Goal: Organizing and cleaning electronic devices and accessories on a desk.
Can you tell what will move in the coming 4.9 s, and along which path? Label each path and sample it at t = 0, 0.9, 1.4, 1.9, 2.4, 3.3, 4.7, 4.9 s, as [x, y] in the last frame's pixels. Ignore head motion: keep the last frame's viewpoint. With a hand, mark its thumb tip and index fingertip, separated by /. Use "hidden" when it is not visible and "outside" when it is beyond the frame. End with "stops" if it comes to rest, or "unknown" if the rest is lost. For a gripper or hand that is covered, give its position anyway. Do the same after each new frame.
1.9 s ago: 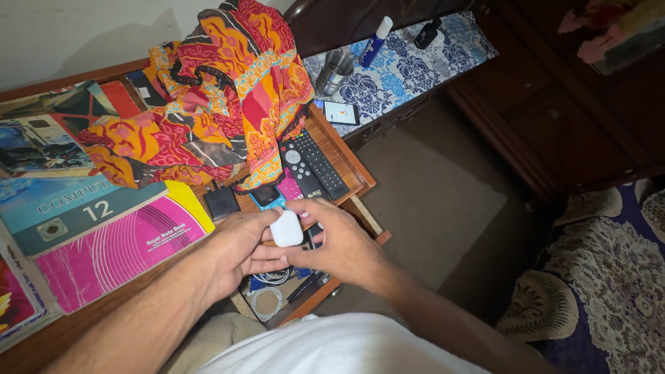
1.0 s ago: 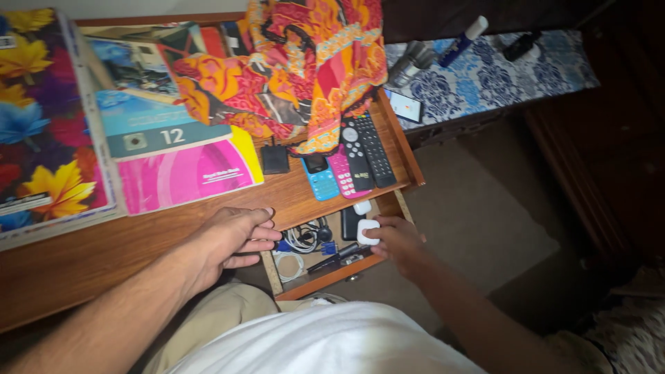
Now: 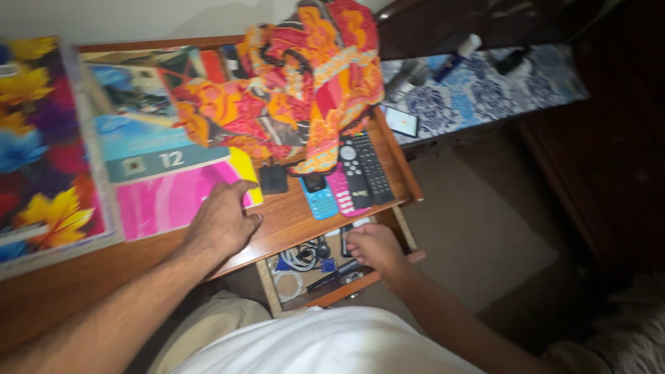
black USB wall charger: [273, 179] [269, 169] [274, 126] [256, 147] [258, 141] hidden [273, 148] [267, 137]
orange and red patterned cloth: [296, 93] [302, 86] [307, 71] [294, 73] [287, 71] [285, 86] stops
left hand: [260, 219]/[252, 186] [290, 185]/[268, 164] [271, 100]/[280, 106] [264, 123]/[278, 122] [252, 120]/[266, 121] [246, 143]/[262, 148] [287, 126]/[288, 130] [266, 113]/[277, 125]
right hand: [347, 237]/[348, 240] [299, 153]/[307, 145] [316, 98]/[313, 78] [267, 155]/[276, 97] [268, 134]/[289, 125] [280, 178]/[264, 155] [281, 143]/[290, 124] [278, 152]/[280, 118]

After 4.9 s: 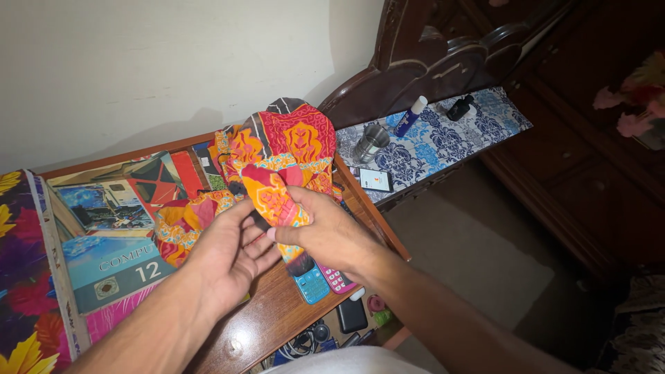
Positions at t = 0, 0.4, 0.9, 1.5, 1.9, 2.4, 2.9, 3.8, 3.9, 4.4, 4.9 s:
black USB wall charger: [260, 218] hidden hidden hidden hidden [247, 218] [236, 215] [235, 237] [234, 238] [237, 239] [255, 218]
left hand: [255, 198]/[267, 206] [255, 199]/[270, 207] [254, 216]/[276, 218] [259, 207]/[277, 204] [243, 196]/[262, 199] [228, 202]/[250, 204] [227, 200]/[248, 199] [235, 212]/[246, 212] [236, 209]/[245, 218] [242, 212]/[248, 219] [255, 191]/[259, 206]
right hand: [273, 233]/[269, 200] [271, 233]/[270, 210] [259, 249]/[277, 208] [293, 216]/[284, 186] [269, 211]/[271, 187] [256, 217]/[254, 209] [247, 221]/[235, 206] [239, 228]/[230, 210] [246, 228]/[239, 212] [259, 236]/[255, 225] [278, 212]/[279, 202]

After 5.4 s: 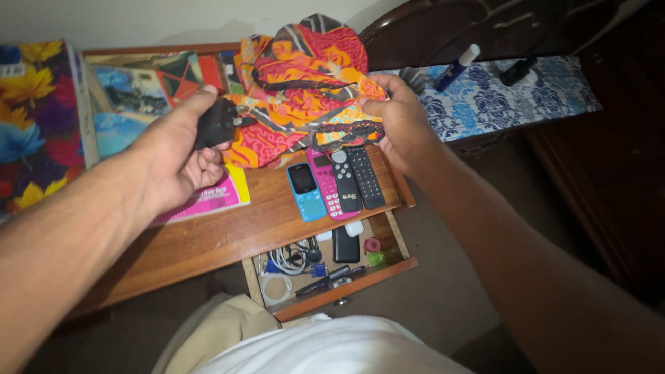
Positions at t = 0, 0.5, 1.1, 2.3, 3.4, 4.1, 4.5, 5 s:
black USB wall charger: [216, 124] [247, 161] [256, 184] [228, 156] [244, 116] [247, 98] [256, 123] [265, 132]
orange and red patterned cloth: [303, 91] [280, 95] [270, 106] [287, 97] [246, 98] [262, 88] [253, 99] [252, 114]
left hand: [210, 88]/[219, 115] [228, 136]/[255, 145] [246, 161]/[270, 169] [199, 131]/[238, 128] [218, 93]/[246, 103] [225, 72]/[245, 74] [234, 112]/[248, 110] [246, 120]/[259, 119]
right hand: [362, 97]/[362, 81] [253, 181]/[250, 133] [257, 177]/[256, 155] [262, 100]/[252, 101] [277, 90]/[269, 94] [275, 95]/[284, 104] [281, 119]/[291, 125] [284, 112]/[290, 115]

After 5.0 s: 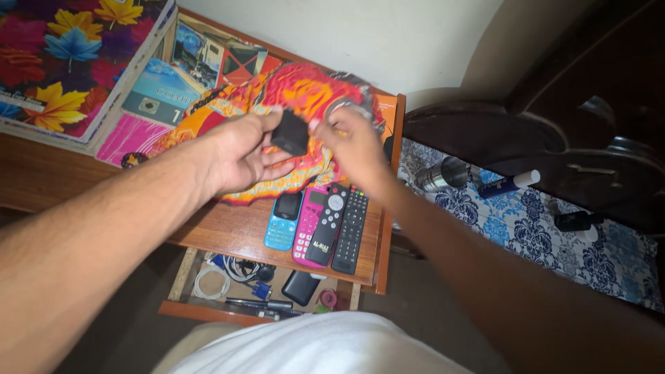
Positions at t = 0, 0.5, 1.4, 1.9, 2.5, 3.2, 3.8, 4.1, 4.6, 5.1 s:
black USB wall charger: [290, 133] [246, 197] [244, 273] [240, 264] [166, 257] [185, 197] [207, 116] [203, 120] [207, 140] [239, 160]
orange and red patterned cloth: [291, 114] [268, 128] [263, 129] [263, 129] [263, 129] [264, 127] [285, 115] [289, 124] [276, 139] [253, 125]
left hand: [279, 113]/[291, 119] [230, 173]/[260, 188] [242, 258]/[241, 259] [232, 255]/[230, 254] [167, 221]/[180, 235] [162, 171]/[187, 184] [170, 99]/[208, 112] [168, 111]/[208, 119] [172, 112]/[198, 135] [232, 130]/[244, 149]
right hand: [318, 126]/[322, 131] [338, 118]/[341, 117] [327, 257]/[321, 261] [306, 285]/[301, 284] [262, 275]/[258, 271] [299, 154]/[301, 160] [306, 142]/[314, 132] [305, 155]/[309, 162] [292, 180]/[293, 175] [197, 194]/[196, 165]

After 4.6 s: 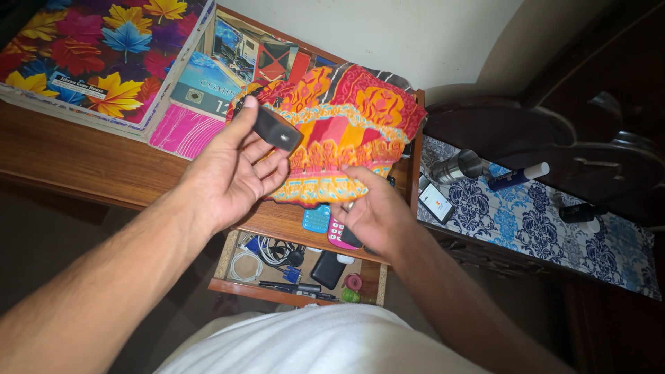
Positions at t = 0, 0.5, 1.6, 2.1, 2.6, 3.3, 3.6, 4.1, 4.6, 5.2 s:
black USB wall charger: [276, 129] [304, 149] [288, 149] [285, 146] [256, 142] [266, 144] [270, 149] [269, 158] [270, 160] [264, 131]
orange and red patterned cloth: [332, 130] [329, 117] [321, 115] [317, 115] [315, 122] [315, 127] stops
left hand: [250, 101]/[267, 124] [303, 120]/[306, 138] [284, 123]/[287, 146] [278, 116]/[295, 134] [279, 172]/[260, 131] [285, 168]/[261, 141] [288, 172]/[256, 158] [281, 179]/[248, 169] [280, 140]/[279, 148] [260, 102]/[274, 130]
right hand: [345, 170]/[343, 165] [278, 180]/[274, 152] [271, 168]/[273, 159] [269, 176]/[282, 140] [281, 157]/[280, 144] [270, 179]/[264, 158] [254, 193]/[272, 176] [252, 208]/[270, 181] [267, 173]/[292, 162] [266, 149]/[283, 179]

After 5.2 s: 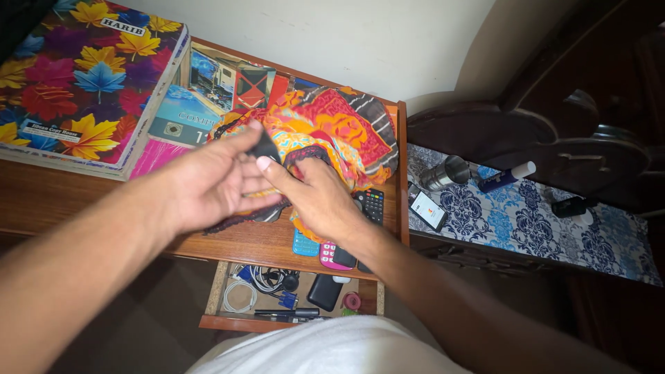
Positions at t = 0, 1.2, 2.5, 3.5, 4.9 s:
black USB wall charger: [265, 149] [265, 275] [271, 283] stops
orange and red patterned cloth: [314, 140] [305, 158] [300, 128] [295, 116] [295, 116]
black AL-RIAZ remote with grey buttons: [346, 255] [346, 255] [353, 227] [330, 206] [287, 196]
left hand: [258, 124]/[273, 148] [268, 276]/[259, 272] [315, 182]/[316, 150] [301, 177]/[276, 191] [269, 183]/[291, 190]
right hand: [268, 165]/[285, 193] [365, 184]/[366, 188] [352, 241]/[362, 241] [354, 228]/[344, 215] [359, 198]/[363, 204]

